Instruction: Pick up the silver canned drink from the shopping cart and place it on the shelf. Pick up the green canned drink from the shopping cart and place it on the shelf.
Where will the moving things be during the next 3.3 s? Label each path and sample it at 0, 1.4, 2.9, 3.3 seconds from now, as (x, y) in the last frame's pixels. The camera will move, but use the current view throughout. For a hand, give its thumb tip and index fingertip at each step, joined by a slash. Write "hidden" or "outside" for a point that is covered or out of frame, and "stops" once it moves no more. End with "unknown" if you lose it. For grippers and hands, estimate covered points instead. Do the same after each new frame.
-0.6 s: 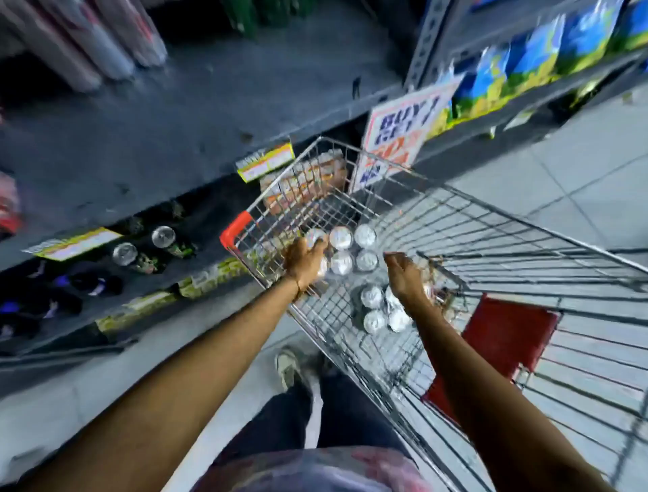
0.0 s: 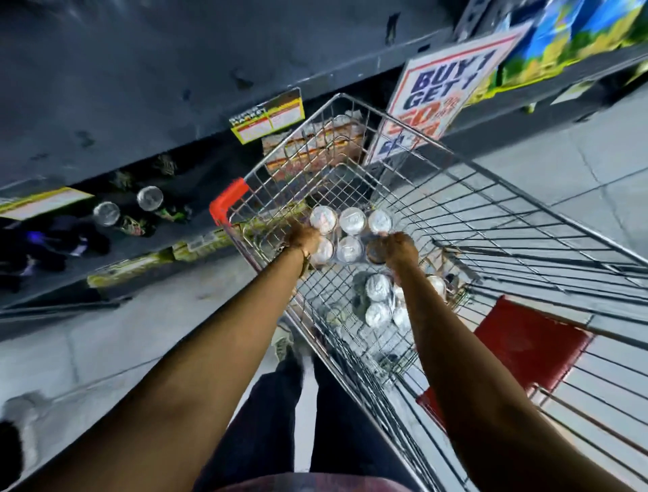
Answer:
six-pack of silver cans: (350, 236) (134, 43) (103, 53) (103, 53)
six-pack of green cans: (398, 301) hidden (403, 298) (399, 227)
left hand: (316, 231)/(300, 226) outside (379, 298)/(368, 297) (353, 188)/(322, 217)
right hand: (376, 234)/(380, 244) outside (427, 293)/(426, 300) (461, 237)/(460, 275)

